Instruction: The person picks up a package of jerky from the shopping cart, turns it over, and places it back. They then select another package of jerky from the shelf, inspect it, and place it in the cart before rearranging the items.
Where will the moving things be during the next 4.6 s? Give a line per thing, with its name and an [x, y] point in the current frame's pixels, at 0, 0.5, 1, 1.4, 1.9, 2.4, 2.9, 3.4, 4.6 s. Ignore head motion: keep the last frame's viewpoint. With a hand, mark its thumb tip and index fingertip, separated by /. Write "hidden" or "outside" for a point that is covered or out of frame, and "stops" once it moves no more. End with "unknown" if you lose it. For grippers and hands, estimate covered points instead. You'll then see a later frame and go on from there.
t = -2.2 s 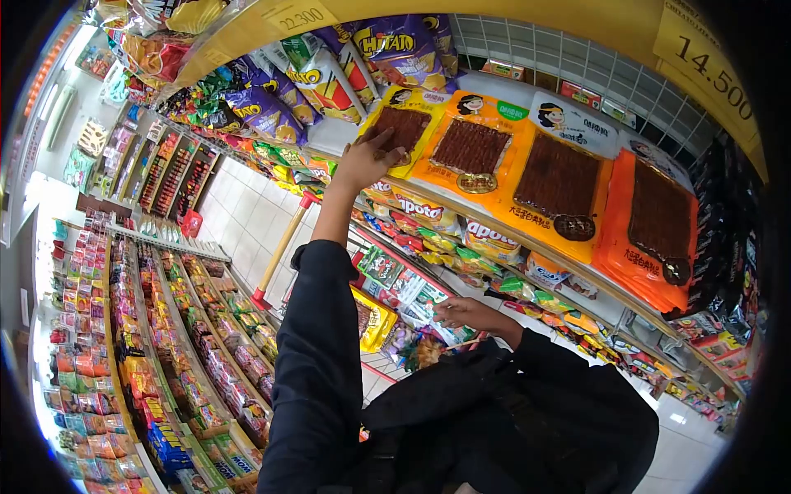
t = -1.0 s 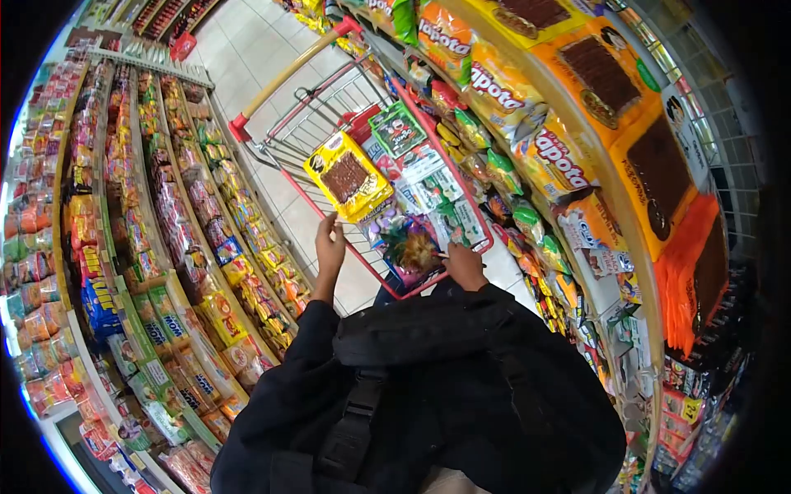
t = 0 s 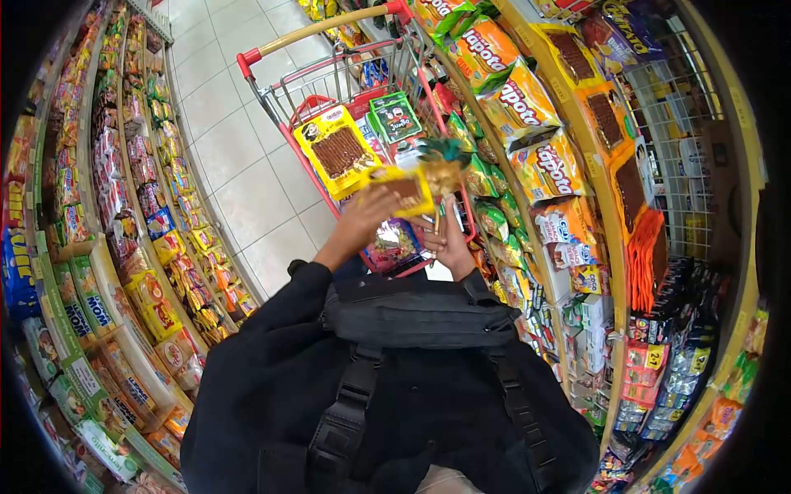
yellow jerky package: [399, 193] [385, 189] [347, 168] [355, 168] [370, 169] [371, 176] [366, 175] [397, 193] [367, 178]
green and brown feather duster: [442, 170] [433, 134] [421, 151] [423, 143] [346, 171] [419, 150] [467, 149] [396, 131] [420, 134]
left hand: [381, 218]/[398, 203] [341, 183]/[372, 181] [297, 182]/[329, 166] [302, 182]/[333, 167] [323, 177]/[353, 168] [328, 177]/[358, 171] [321, 173]/[350, 164] [362, 180]/[375, 182] [337, 175]/[372, 166]
right hand: [444, 200]/[423, 211] [409, 205]/[406, 205] [434, 212]/[431, 210] [436, 211]/[434, 204] [400, 211]/[393, 201] [431, 204]/[427, 203] [447, 207]/[441, 207] [412, 203]/[414, 200] [437, 195]/[435, 192]

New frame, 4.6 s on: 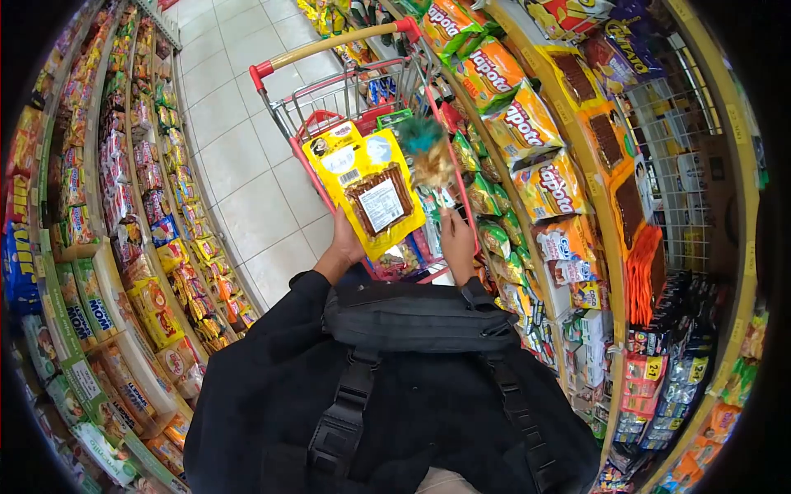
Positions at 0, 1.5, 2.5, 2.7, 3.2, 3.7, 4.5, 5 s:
yellow jerky package: [374, 195] [553, 131] [577, 79] [574, 77] [580, 80] [576, 77] stops
yellow jerky package: [324, 143] [324, 143] [324, 143] [324, 143] [324, 143] [324, 143] [341, 166] [350, 162]
green and brown feather duster: [428, 153] [387, 241] [387, 241] [387, 241] [387, 241] [388, 239] [388, 243] [441, 214]
left hand: [348, 192]/[382, 184] [472, 172]/[486, 148] [586, 105]/[584, 85] [580, 102]/[583, 81] [587, 97]/[588, 77] [579, 93]/[581, 76] [360, 207]/[362, 179] [362, 193]/[365, 179]
right hand: [444, 214]/[442, 211] [566, 172]/[561, 160] [488, 257]/[471, 253] [467, 282]/[449, 278] [453, 261]/[451, 259] [430, 263]/[432, 259] [411, 269]/[415, 273] [446, 255]/[443, 263]

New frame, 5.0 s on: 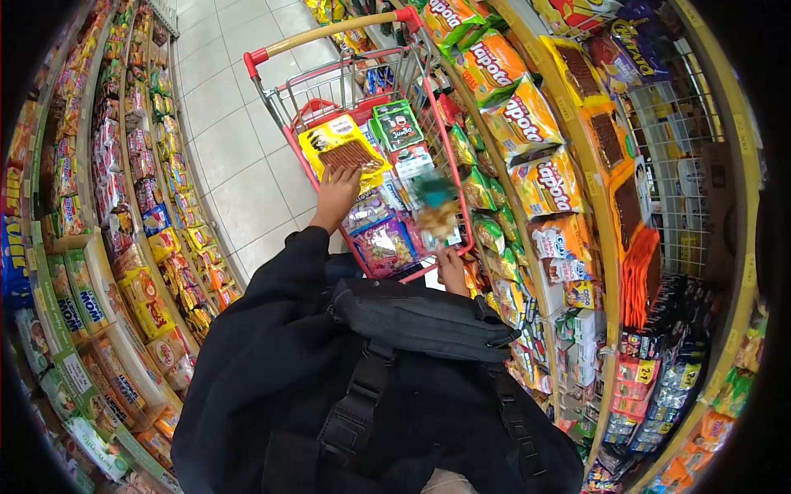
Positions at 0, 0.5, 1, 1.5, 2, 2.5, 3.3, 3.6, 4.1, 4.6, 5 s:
yellow jerky package: [345, 152] [341, 156] [413, 207] [364, 177] [364, 171] [370, 185] [371, 193] [360, 178] [381, 190] [393, 208] [350, 173]
green and brown feather duster: [435, 207] [429, 182] [462, 172] [449, 148] [364, 205] [431, 163] [414, 154] [445, 171] [445, 149] [400, 140] [381, 202]
left hand: [356, 183]/[358, 169] [348, 188]/[350, 179] [397, 246]/[410, 230] [333, 170]/[367, 168] [322, 182]/[359, 176] [333, 178]/[369, 174] [335, 179]/[369, 177] [315, 177]/[351, 166] [337, 174]/[373, 174] [370, 187]/[399, 191] [330, 183]/[361, 173]
right hand: [439, 249]/[436, 257] [421, 226]/[415, 234] [442, 218]/[437, 224] [447, 208]/[449, 204] [419, 244]/[418, 232] [442, 218]/[442, 212] [430, 223]/[428, 215] [443, 233]/[437, 226] [444, 214]/[434, 214] [416, 216]/[413, 209] [422, 244]/[422, 236]

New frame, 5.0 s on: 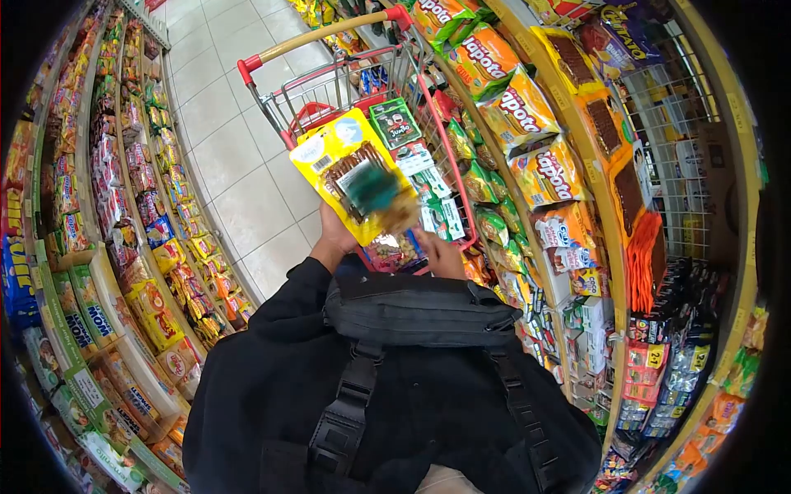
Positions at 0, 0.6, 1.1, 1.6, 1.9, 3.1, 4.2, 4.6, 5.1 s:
yellow jerky package: [351, 174] [373, 179] [371, 188] [370, 180] [438, 189] [574, 58] stops
yellow jerky package: [320, 146] [320, 146] [320, 146] [320, 146] [320, 146] [320, 146] [352, 150] [350, 150] [476, 203]
green and brown feather duster: [383, 201] [359, 193] [426, 150] [392, 241] [392, 241] [392, 241] [386, 236] [423, 222] [464, 152]
left hand: [332, 185]/[362, 173] [346, 182]/[380, 175] [345, 185]/[374, 176] [356, 178]/[381, 168] [427, 180]/[432, 174] [546, 85]/[559, 59] [349, 211]/[353, 189] [355, 187]/[361, 165] [412, 215]/[424, 196]
right hand: [427, 241]/[425, 232] [415, 234]/[413, 223] [441, 204]/[441, 203] [417, 245]/[427, 207] [437, 211]/[450, 180] [570, 63]/[576, 58] [413, 264]/[421, 257] [440, 263]/[441, 264] [471, 197]/[450, 203]

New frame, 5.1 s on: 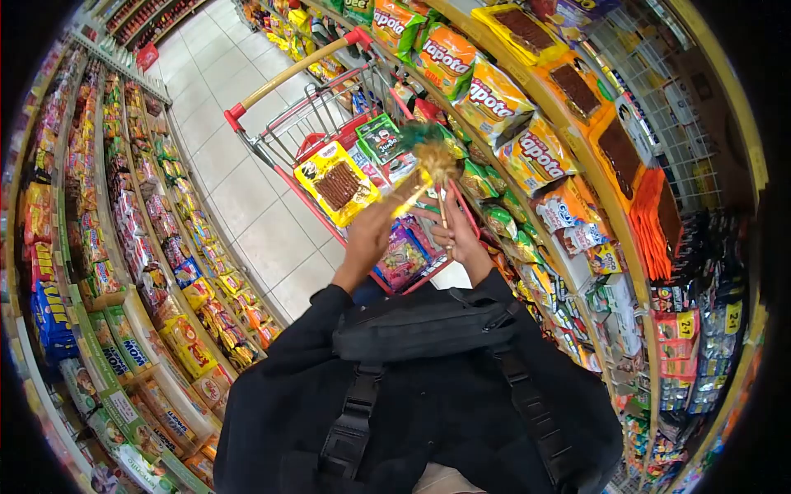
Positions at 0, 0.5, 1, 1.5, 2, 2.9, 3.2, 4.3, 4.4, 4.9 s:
yellow jerky package: [408, 194] [422, 214] [423, 203] [419, 200] [422, 202] [435, 201] [432, 203] [410, 199] [417, 200] [425, 197]
green and brown feather duster: [433, 152] [462, 162] [489, 157] [478, 154] [484, 159] [480, 156] [490, 158] [448, 195] [481, 174] [415, 212]
left hand: [392, 220]/[398, 201] [415, 229]/[405, 209] [409, 216]/[418, 202] [405, 220]/[424, 204] [406, 221]/[425, 204] [434, 223]/[449, 207] [420, 222]/[435, 205] [401, 223]/[418, 205] [402, 224]/[417, 207] [416, 227]/[425, 211]
right hand: [443, 193]/[426, 202] [470, 229]/[470, 233] [482, 224]/[489, 227] [475, 224]/[476, 218] [477, 233]/[478, 222] [476, 227]/[480, 216] [490, 222]/[487, 225] [491, 243]/[485, 239] [505, 229]/[498, 226] [478, 246]/[475, 244]

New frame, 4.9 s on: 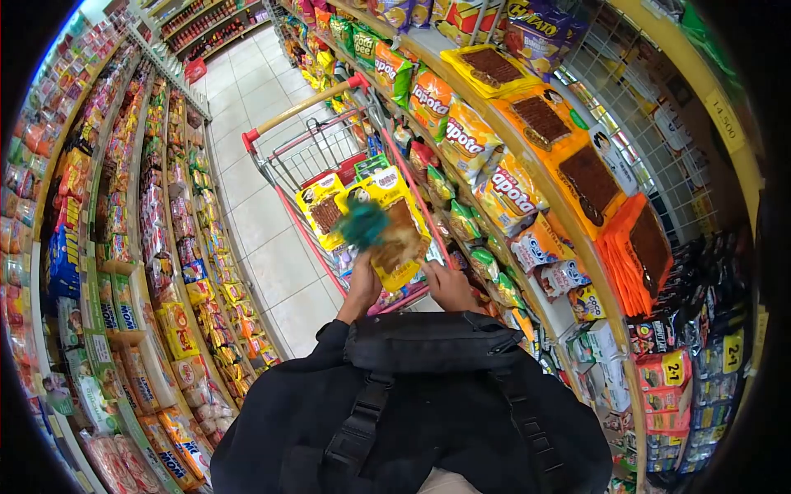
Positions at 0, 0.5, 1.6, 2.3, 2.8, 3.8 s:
yellow jerky package: [389, 222] [405, 242] [355, 224] [374, 222] [379, 229] [351, 229]
green and brown feather duster: [379, 236] [452, 200] [421, 210] [381, 239] [426, 193] [411, 217]
left hand: [367, 242]/[383, 233] [381, 243]/[398, 240] [320, 243]/[353, 223] [338, 243]/[367, 228] [345, 244]/[372, 231] [319, 248]/[347, 230]
right hand: [431, 271]/[431, 269] [454, 247]/[449, 253] [447, 258]/[446, 261] [426, 273]/[426, 273] [446, 243]/[441, 248] [438, 268]/[433, 269]

